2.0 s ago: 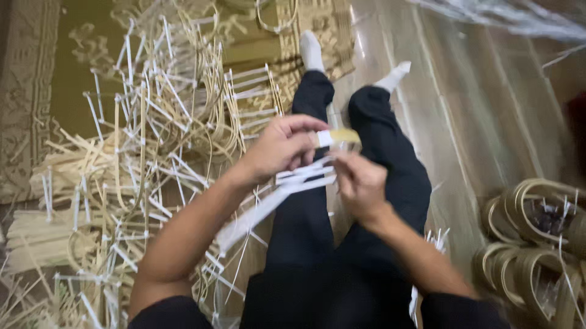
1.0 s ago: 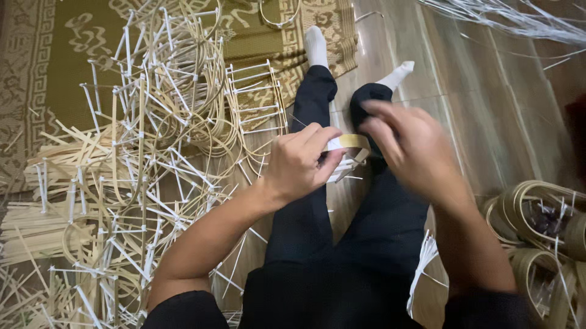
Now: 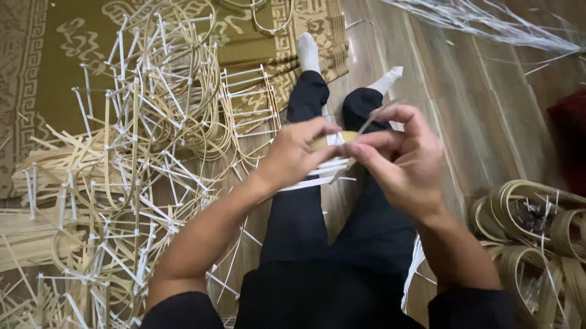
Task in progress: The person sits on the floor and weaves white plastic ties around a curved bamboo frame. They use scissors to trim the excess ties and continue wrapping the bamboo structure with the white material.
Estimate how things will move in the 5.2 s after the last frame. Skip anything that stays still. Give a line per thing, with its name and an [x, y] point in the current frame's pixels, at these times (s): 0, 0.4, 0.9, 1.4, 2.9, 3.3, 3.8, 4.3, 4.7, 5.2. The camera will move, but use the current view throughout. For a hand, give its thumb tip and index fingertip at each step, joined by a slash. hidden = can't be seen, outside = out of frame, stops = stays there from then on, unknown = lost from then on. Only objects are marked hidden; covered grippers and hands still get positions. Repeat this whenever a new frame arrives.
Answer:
curved bamboo frame with white rungs: [326, 153] [327, 156] [329, 158] [328, 158] [344, 175] [333, 170] [339, 169] [335, 170] [339, 168] [341, 169]
white plastic tie strip: [368, 122] [364, 144] [372, 142] [353, 156] [341, 109] [363, 134] [328, 101] [355, 190] [354, 196] [380, 183]
left hand: [339, 149]/[337, 131] [324, 140]/[321, 151] [329, 145]/[326, 163] [322, 144]/[320, 156] [337, 178]/[336, 160] [330, 172]/[325, 158] [333, 166]/[328, 158] [331, 169]/[328, 156] [336, 168]/[331, 155] [339, 173]/[336, 160]
right hand: [357, 147]/[376, 119] [335, 162]/[348, 153] [320, 184]/[332, 177] [318, 181]/[320, 176] [338, 123]/[342, 88] [353, 194]/[360, 154] [395, 134]/[384, 120] [368, 203]/[358, 175] [355, 222]/[353, 211] [356, 173]/[362, 166]

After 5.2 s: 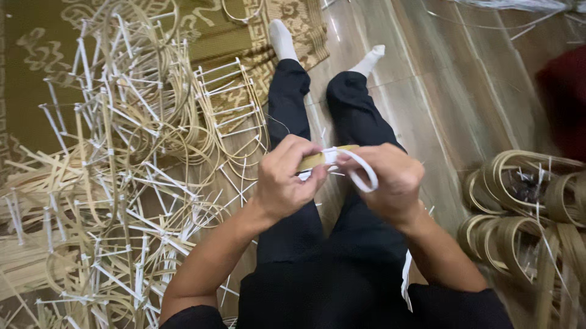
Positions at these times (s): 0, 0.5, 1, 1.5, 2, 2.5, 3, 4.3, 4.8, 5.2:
curved bamboo frame with white rungs: [324, 160] [326, 159] [326, 159] [325, 158] [325, 158] [321, 159] [311, 169] [316, 164] stops
white plastic tie strip: [366, 170] [360, 144] [362, 149] [360, 151] [360, 163] [348, 153] [334, 189] [370, 110] [365, 131] [351, 185]
left hand: [323, 164]/[318, 151] [323, 162]/[317, 150] [322, 164]/[318, 151] [323, 164]/[317, 150] [322, 166]/[317, 150] [322, 165]/[319, 151] [318, 167]/[316, 154] [303, 161]/[303, 146] [305, 168]/[312, 149] [299, 164]/[309, 149]
right hand: [340, 162]/[345, 155] [345, 165]/[352, 155] [344, 166]/[343, 162] [338, 167]/[345, 164] [335, 171]/[345, 161] [333, 163]/[339, 155] [325, 155]/[325, 140] [336, 160]/[336, 127] [332, 176]/[335, 160] [383, 153]/[381, 130]

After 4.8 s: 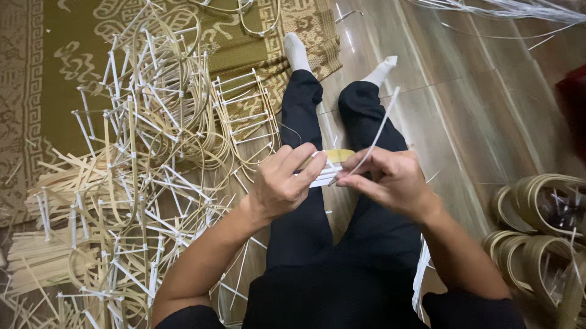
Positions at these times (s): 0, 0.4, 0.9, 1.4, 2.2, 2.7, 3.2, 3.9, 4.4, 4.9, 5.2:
curved bamboo frame with white rungs: [326, 165] [325, 163] [324, 166] [324, 161] [332, 169] [313, 176] [327, 178] [319, 183] [313, 185] [307, 180] [308, 178]
white plastic tie strip: [377, 135] [362, 188] [334, 168] [324, 162] [338, 116] [319, 171] [328, 226] [322, 236] [301, 229] [301, 206] [303, 189]
left hand: [317, 170]/[324, 152] [312, 166]/[321, 152] [315, 173]/[324, 157] [332, 167]/[323, 149] [332, 172]/[324, 155] [332, 180]/[326, 158] [330, 181]/[326, 165] [321, 189]/[326, 182] [315, 218]/[315, 210] [303, 236]/[307, 230] [307, 197]/[309, 197]
right hand: [343, 179]/[347, 163] [394, 158]/[393, 134] [335, 172]/[342, 153] [336, 169]/[346, 151] [333, 148]/[329, 119] [318, 188]/[330, 162] [340, 158]/[328, 131] [332, 192]/[329, 150] [326, 191]/[325, 155] [321, 186]/[321, 147] [319, 185]/[322, 147]

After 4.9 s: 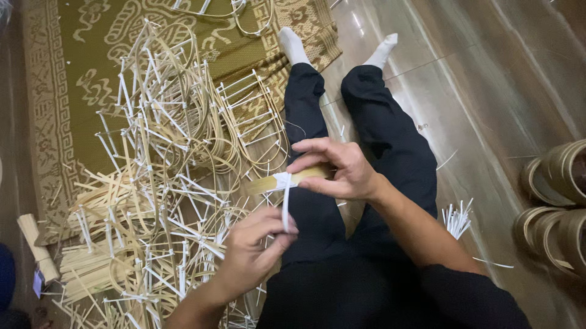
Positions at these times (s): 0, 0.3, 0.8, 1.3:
white plastic tie strip: [286, 207] [277, 191] [274, 186] [272, 189]
left hand: [291, 236]/[292, 230] [285, 198]/[281, 199] [282, 192]/[279, 188] [279, 201]/[277, 195]
right hand: [303, 184]/[296, 146] [303, 183]/[298, 145] [300, 183]/[301, 155] [299, 187]/[296, 167]

